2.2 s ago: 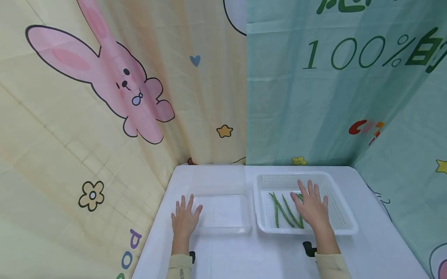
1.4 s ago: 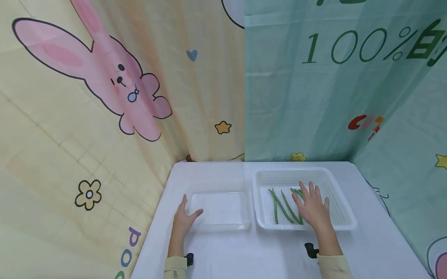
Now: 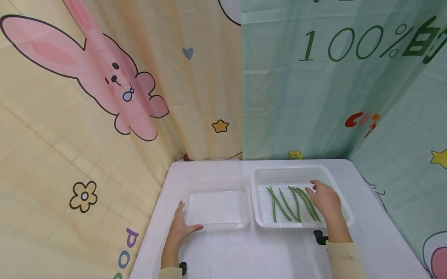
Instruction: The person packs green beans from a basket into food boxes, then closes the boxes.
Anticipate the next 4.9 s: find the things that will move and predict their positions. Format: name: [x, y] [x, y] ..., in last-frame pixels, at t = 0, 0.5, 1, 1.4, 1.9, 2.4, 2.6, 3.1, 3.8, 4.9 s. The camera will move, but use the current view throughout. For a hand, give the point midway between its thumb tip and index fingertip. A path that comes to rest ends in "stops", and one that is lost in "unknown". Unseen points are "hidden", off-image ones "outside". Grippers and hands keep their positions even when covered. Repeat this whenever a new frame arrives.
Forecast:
green bean: [310, 201] [310, 201] [310, 201] [310, 201] [310, 201] [308, 200] [309, 200] [306, 183] [262, 180] [221, 209]
right hand: [310, 188] [313, 185] [312, 194] [312, 197] [311, 199] [310, 200] [311, 198] [306, 178] [259, 173] [216, 196]

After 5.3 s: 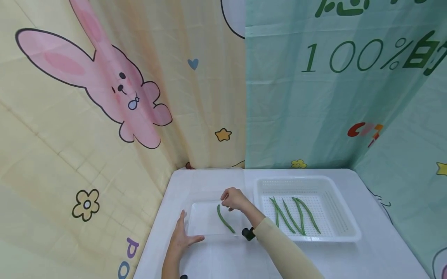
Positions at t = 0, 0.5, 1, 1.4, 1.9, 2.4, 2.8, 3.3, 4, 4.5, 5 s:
right hand: [220, 204] [235, 198] [265, 187] [287, 183] [302, 184] [310, 190] [312, 199] [310, 207] [308, 213] [309, 212] [309, 209]

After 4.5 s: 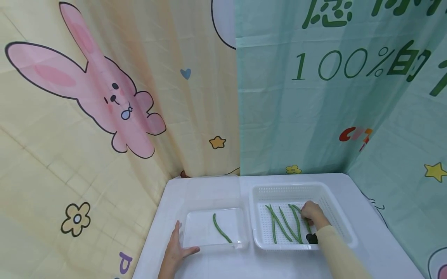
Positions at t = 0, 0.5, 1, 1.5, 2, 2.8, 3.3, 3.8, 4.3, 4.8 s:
green bean: [307, 219] [306, 216] [301, 200] [279, 188] [263, 188] [239, 195] [223, 211] [220, 222] [215, 238] [215, 238]
right hand: [304, 217] [304, 214] [300, 193] [276, 180] [259, 180] [234, 188] [215, 207] [213, 219] [214, 220] [214, 214]

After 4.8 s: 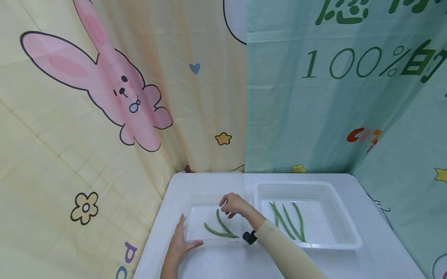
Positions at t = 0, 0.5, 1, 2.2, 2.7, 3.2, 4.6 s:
right hand: [219, 210] [234, 191] [268, 179] [313, 198] [311, 202] [305, 208] [301, 216]

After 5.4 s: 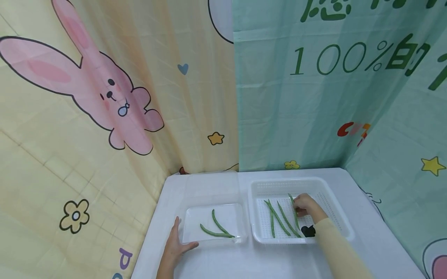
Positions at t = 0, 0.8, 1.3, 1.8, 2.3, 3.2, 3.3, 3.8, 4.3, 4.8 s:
green bean: [295, 212] [283, 192] [265, 189] [249, 192] [230, 203] [217, 222] [217, 222] [215, 230] stops
right hand: [294, 208] [280, 185] [261, 178] [244, 183] [225, 195] [211, 217] [211, 218] [212, 218] [212, 216] [219, 205]

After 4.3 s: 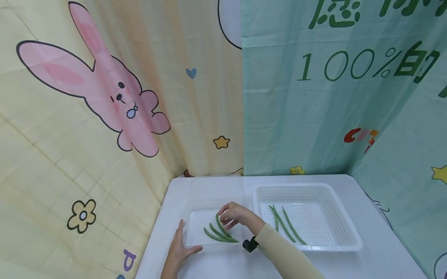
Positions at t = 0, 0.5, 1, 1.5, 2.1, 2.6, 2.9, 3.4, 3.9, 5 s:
right hand: [217, 220] [224, 208] [244, 190] [273, 186] [295, 196] [302, 206] [303, 213] [299, 217] [290, 218] [288, 221]

